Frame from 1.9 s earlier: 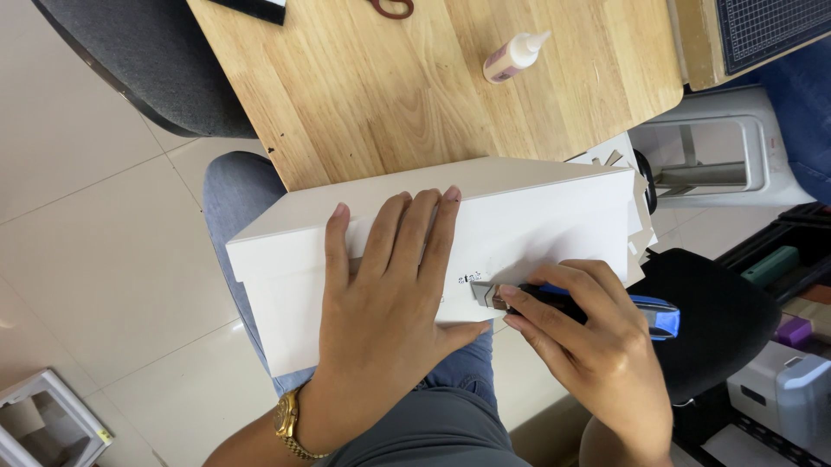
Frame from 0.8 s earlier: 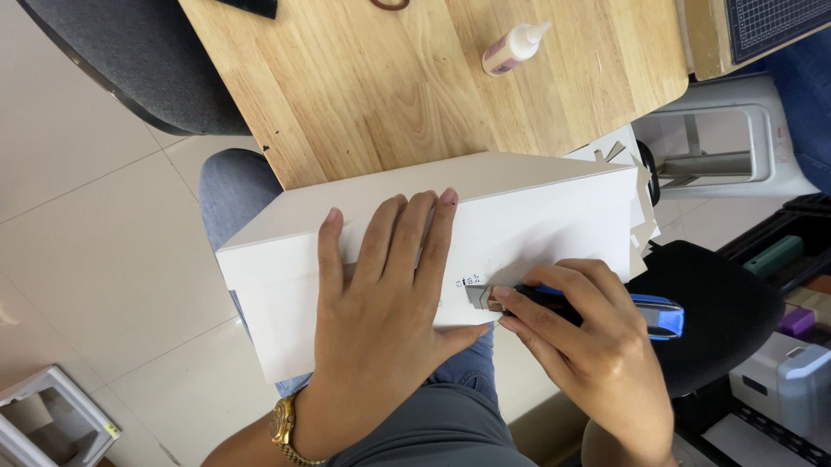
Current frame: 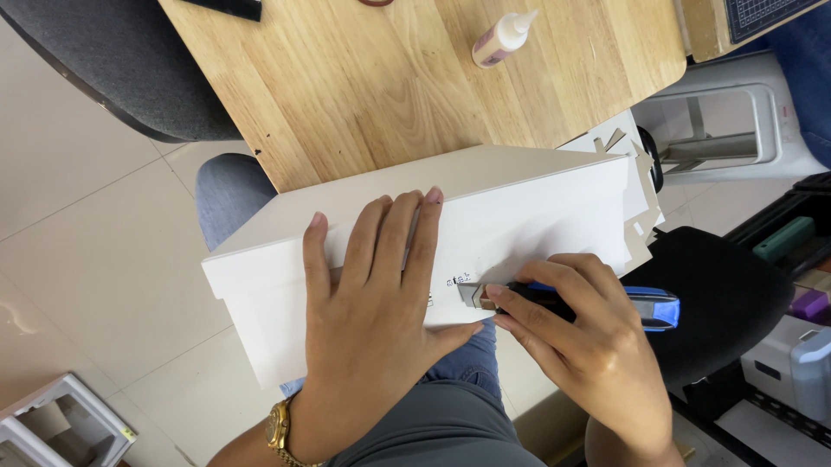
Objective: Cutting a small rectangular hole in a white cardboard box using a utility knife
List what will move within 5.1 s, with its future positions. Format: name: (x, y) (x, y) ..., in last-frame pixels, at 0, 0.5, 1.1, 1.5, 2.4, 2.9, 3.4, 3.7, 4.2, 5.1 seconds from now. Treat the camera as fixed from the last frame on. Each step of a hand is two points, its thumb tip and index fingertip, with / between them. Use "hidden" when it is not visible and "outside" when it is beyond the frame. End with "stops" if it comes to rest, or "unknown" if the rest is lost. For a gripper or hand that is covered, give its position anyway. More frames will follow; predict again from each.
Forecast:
blue and black utility knife: (571, 302) (575, 302) (577, 302) (574, 302) (572, 299) (571, 300) (574, 300) (575, 301) (571, 300) (622, 371)
left hand: (467, 316)/(426, 194) (471, 320)/(427, 193) (472, 320)/(427, 194) (472, 320)/(428, 194) (478, 305)/(429, 193) (474, 296)/(429, 190) (474, 302)/(430, 191) (477, 308)/(430, 192) (475, 302)/(430, 191) (499, 366)/(494, 369)
right hand: (498, 312)/(494, 290) (499, 310)/(496, 287) (500, 311)/(497, 288) (498, 310)/(497, 286) (498, 305)/(494, 282) (498, 304)/(494, 281) (502, 307)/(495, 287) (500, 307)/(494, 288) (496, 305)/(494, 285) (525, 367)/(533, 368)

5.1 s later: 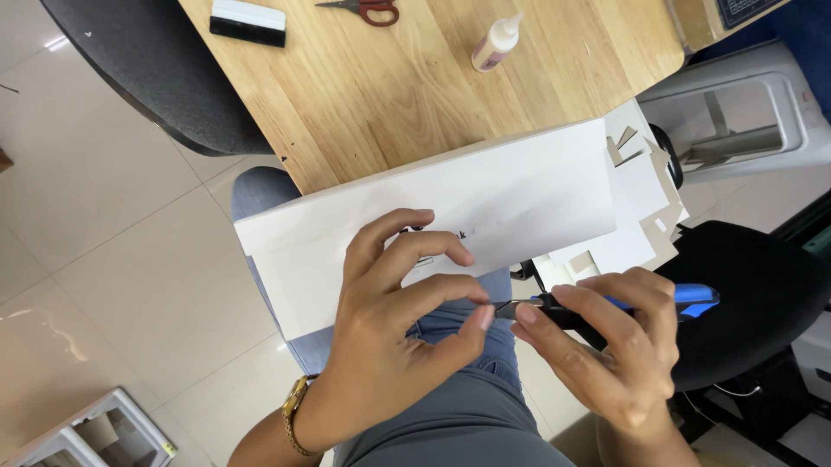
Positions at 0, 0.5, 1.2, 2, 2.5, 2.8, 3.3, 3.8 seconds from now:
blue and black utility knife: (604, 305) (626, 339) (618, 335) (617, 326) (634, 315) (596, 291) (552, 257) (536, 248)
white cardboard box: (431, 224) (431, 224) (431, 224) (431, 224) (431, 224) (431, 224) (431, 224) (415, 238)
left hand: (487, 300)/(481, 301) (453, 301)/(453, 309) (483, 323)/(488, 331) (450, 296)/(459, 304) (178, 248)/(155, 265) (118, 310)/(91, 311) (173, 288)/(165, 280) (468, 301)/(405, 175)
right hand: (517, 312)/(521, 308) (537, 336)/(541, 327) (527, 335)/(521, 331) (527, 327)/(531, 316) (558, 308)/(572, 295) (533, 295)/(532, 277) (499, 271)/(496, 256) (488, 268)/(486, 251)

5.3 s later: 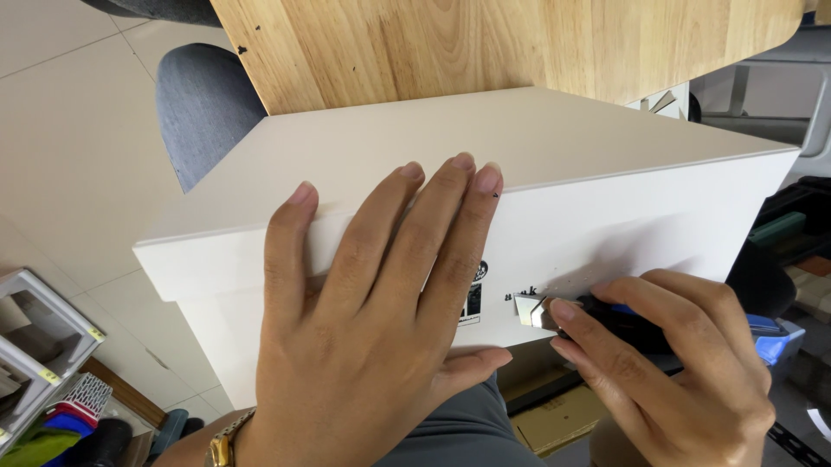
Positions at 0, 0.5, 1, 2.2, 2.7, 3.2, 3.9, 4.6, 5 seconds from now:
blue and black utility knife: (654, 327) (653, 328) (656, 329) (661, 330) (665, 333) (664, 331) (664, 331) (664, 330) (670, 342)
left hand: (532, 331)/(481, 170) (524, 333)/(481, 170) (514, 335)/(479, 168) (499, 341)/(478, 172) (498, 342)/(478, 169) (498, 344)/(479, 170) (496, 344)/(480, 169) (503, 342)/(483, 167) (528, 368)/(494, 206)
right hand: (561, 325)/(563, 303) (562, 325)/(564, 300) (566, 323)/(564, 302) (567, 334)/(570, 303) (569, 332)/(571, 298) (569, 332)/(570, 299) (569, 331)/(570, 296) (573, 328)/(572, 295) (583, 346)/(589, 314)

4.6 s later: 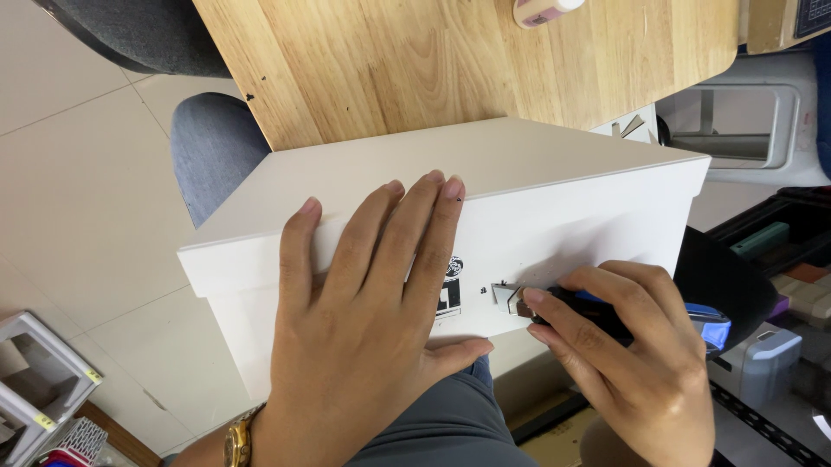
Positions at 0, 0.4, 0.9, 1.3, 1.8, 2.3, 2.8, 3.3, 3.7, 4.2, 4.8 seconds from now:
blue and black utility knife: (610, 311) (615, 321) (665, 440) outside (680, 436) (652, 376) (610, 329) (605, 324) (598, 321) stops
white cardboard box: (447, 261) (448, 265) (460, 294) (460, 294) (460, 294) (460, 294) (442, 281) (439, 267) stops
left hand: (483, 337)/(448, 183) (501, 353)/(458, 212) (528, 444)/(521, 457) (483, 446)/outside (85, 346)/(60, 369) (26, 333)/outside (502, 358)/(469, 214) (494, 334)/(452, 186) (491, 331)/(450, 186) stops
right hand: (539, 317)/(535, 288) (547, 331)/(549, 303) (559, 411)/(570, 435) (568, 445)/(581, 460) (606, 427)/(621, 406) (578, 345)/(580, 335) (531, 320)/(529, 303) (530, 321)/(521, 299) stops

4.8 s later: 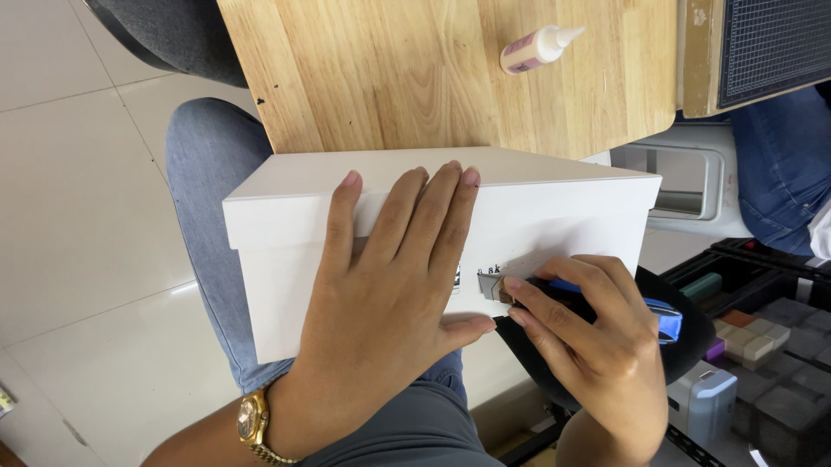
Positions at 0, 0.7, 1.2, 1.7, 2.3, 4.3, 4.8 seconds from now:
blue and black utility knife: (580, 304) (581, 303) (583, 297) (592, 312) (606, 330) (587, 301) (587, 300)
left hand: (480, 314)/(466, 172) (485, 319)/(466, 171) (481, 317)/(465, 170) (506, 306)/(482, 281) (511, 314)/(508, 314) (105, 204)/(50, 155) (445, 247)/(447, 185)
right hand: (519, 302)/(513, 279) (518, 301)/(513, 279) (521, 290)/(515, 270) (527, 318)/(534, 300) (535, 331)/(545, 322) (522, 308)/(518, 284) (519, 308)/(518, 280)

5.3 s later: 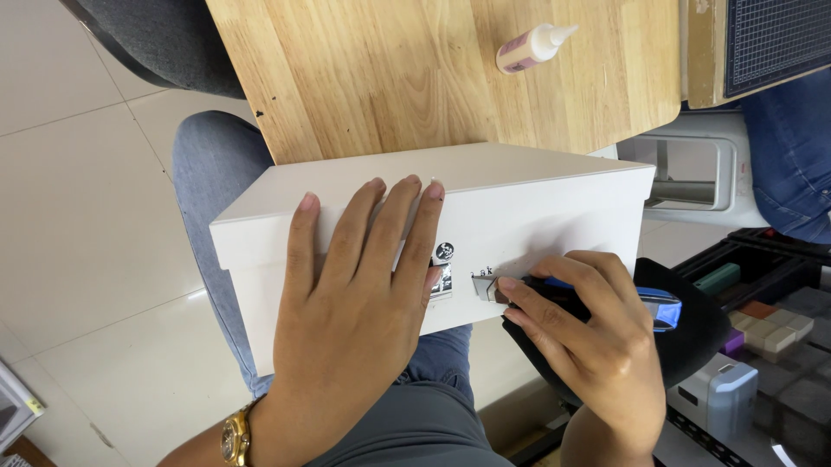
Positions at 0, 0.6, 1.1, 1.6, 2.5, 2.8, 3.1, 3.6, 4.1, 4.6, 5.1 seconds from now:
blue and black utility knife: (578, 300) (580, 297) (582, 300) (579, 298) (578, 298) (578, 298) (576, 297) (613, 361) (626, 405) (631, 415) (630, 417)
left hand: (431, 251)/(432, 188) (428, 252)/(431, 189) (430, 254)/(431, 189) (431, 252)/(432, 188) (430, 252)/(431, 186) (431, 253)/(432, 187) (432, 253)/(431, 189) (497, 362)/(482, 358) (492, 388)/(497, 404) (499, 391)/(507, 396) (508, 401)/(507, 431)
right hand: (513, 304)/(508, 280) (517, 307)/(512, 283) (515, 308)/(509, 283) (514, 303)/(509, 279) (512, 299)/(509, 278) (511, 299)/(508, 277) (510, 297)/(506, 275) (524, 352)/(537, 358) (525, 390)/(536, 393) (536, 397)/(546, 397) (531, 403)/(541, 399)

